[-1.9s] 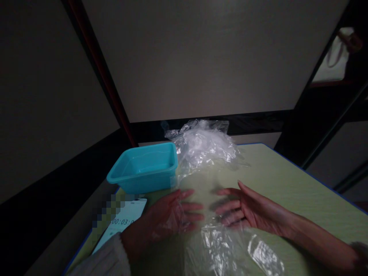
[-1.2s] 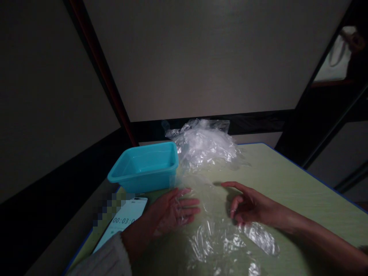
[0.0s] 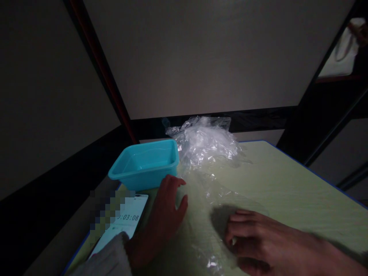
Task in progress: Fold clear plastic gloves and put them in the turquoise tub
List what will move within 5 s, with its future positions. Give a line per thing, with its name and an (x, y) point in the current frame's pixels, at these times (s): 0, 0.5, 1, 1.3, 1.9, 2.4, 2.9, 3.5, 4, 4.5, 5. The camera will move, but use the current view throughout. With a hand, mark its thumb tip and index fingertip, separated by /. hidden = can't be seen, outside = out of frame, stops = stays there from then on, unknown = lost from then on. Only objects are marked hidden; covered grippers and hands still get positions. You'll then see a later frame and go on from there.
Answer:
clear plastic glove: (212, 219) (213, 220) (212, 221) (212, 221) (212, 222) (211, 223) (212, 225) (213, 224) (216, 223) stops
left hand: (184, 195)/(181, 183) (198, 222)/(208, 218) (201, 227)/(213, 216) (202, 228)/(213, 216) (200, 227)/(211, 215) (200, 227)/(211, 215) (202, 228)/(211, 219) (200, 226)/(211, 213) (206, 238)/(214, 232) (206, 240)/(218, 221) (200, 249)/(202, 202)
right hand: (244, 270)/(242, 271) (232, 236)/(225, 241) (232, 245)/(218, 238) (232, 264)/(217, 255) outside/(206, 271) (215, 252)/(215, 268) (212, 245)/(215, 259) (224, 216)/(210, 209) (230, 204)/(216, 197) (225, 212)/(211, 197) (228, 246)/(216, 195)

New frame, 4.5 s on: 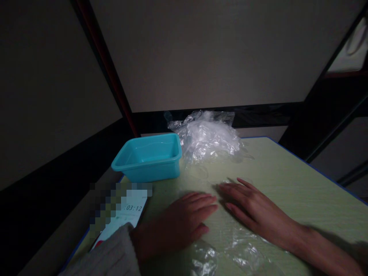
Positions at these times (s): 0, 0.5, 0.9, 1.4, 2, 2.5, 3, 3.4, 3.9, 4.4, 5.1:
clear plastic glove: (220, 215) (219, 215) (220, 216) (221, 217) (218, 208) (219, 206) stops
left hand: (208, 231)/(220, 212) (202, 239)/(204, 195) (200, 237)/(202, 194) (199, 235)/(202, 193) (203, 224)/(198, 190) (204, 224)/(199, 190) (205, 225)/(199, 189) (205, 227)/(198, 187) (214, 241)/(213, 200) (207, 213)/(210, 215) (202, 222)/(210, 205)
right hand: (227, 204)/(214, 190) (229, 236)/(218, 188) (244, 227)/(226, 180) (251, 220)/(231, 176) (221, 216)/(212, 184) (240, 241)/(216, 189) (279, 255)/(231, 190) (267, 254)/(229, 199) outside (240, 235)/(240, 246) (230, 201)/(232, 191)

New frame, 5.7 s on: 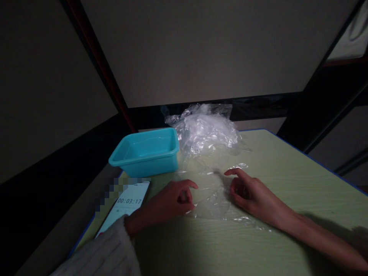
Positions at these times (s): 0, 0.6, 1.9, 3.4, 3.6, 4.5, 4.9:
left hand: (194, 208)/(199, 192) (182, 210)/(189, 190) (202, 220)/(205, 189) (221, 268)/(231, 224) (222, 270)/(230, 222) (219, 250)/(220, 203) (220, 239)/(217, 203)
right hand: (231, 192)/(223, 178) (231, 190)/(225, 178) (238, 244)/(217, 191) (231, 238)/(214, 189) (235, 233)/(216, 188) (232, 223)/(218, 181) (230, 216)/(216, 179)

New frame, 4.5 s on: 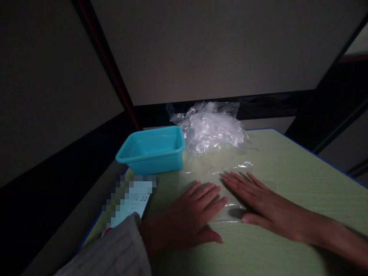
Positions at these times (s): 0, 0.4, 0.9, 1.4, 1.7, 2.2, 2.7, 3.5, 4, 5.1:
clear plastic glove: (221, 196) (221, 198) (229, 210) (233, 212) (233, 212) (231, 214) stops
left hand: (227, 250)/(227, 203) (228, 239)/(223, 202) outside/(243, 235) (236, 274)/(244, 240) (221, 229)/(224, 206) (197, 192)/(201, 189) (185, 181)/(186, 179) (189, 178)/(189, 181) (199, 180)/(199, 180) (206, 193)/(211, 200)
right hand: (239, 223)/(224, 180) (237, 216)/(223, 178) (237, 219)/(219, 181) (235, 216)/(218, 182) (237, 218)/(218, 183) outside/(205, 245) outside/(206, 268) outside/(210, 261) outside/(212, 245) (246, 218)/(229, 204)

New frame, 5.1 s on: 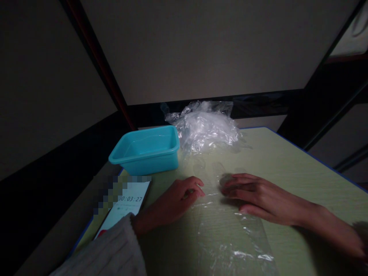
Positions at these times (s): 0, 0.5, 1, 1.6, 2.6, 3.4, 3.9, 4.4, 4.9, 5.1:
left hand: (200, 192)/(206, 198) (198, 195)/(205, 197) (200, 198)/(207, 200) (196, 195)/(203, 181) (191, 189)/(191, 176) (192, 190)/(195, 178) stops
right hand: (238, 215)/(223, 201) (238, 201)/(228, 201) (239, 204)/(226, 204) (235, 189)/(223, 184) (243, 173)/(233, 170) (242, 175)/(232, 170) (234, 196)/(221, 169) (234, 199)/(221, 169) (235, 204)/(219, 172) (235, 208)/(219, 174)

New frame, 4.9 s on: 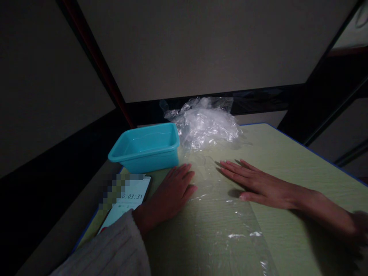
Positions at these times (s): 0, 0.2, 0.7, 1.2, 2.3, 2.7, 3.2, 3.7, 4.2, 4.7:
clear plastic glove: (221, 208) (221, 208) (223, 207) (225, 208) (226, 207) (227, 205) (227, 203) (230, 198) (230, 189) (222, 187)
left hand: (194, 187)/(196, 176) (194, 188)/(195, 176) (195, 189)/(199, 179) (207, 202)/(212, 209) (221, 234)/(216, 220) (216, 244)/(209, 225) (210, 221)/(202, 222) (211, 220)/(205, 221) (213, 204)/(211, 205) (203, 181)/(200, 191)
right hand: (236, 199)/(219, 169) (236, 203)/(219, 171) (235, 206)/(219, 185) outside (269, 255)/(272, 261) (265, 241)/(270, 238) (311, 268)/(249, 208) (258, 221)/(242, 225) unknown

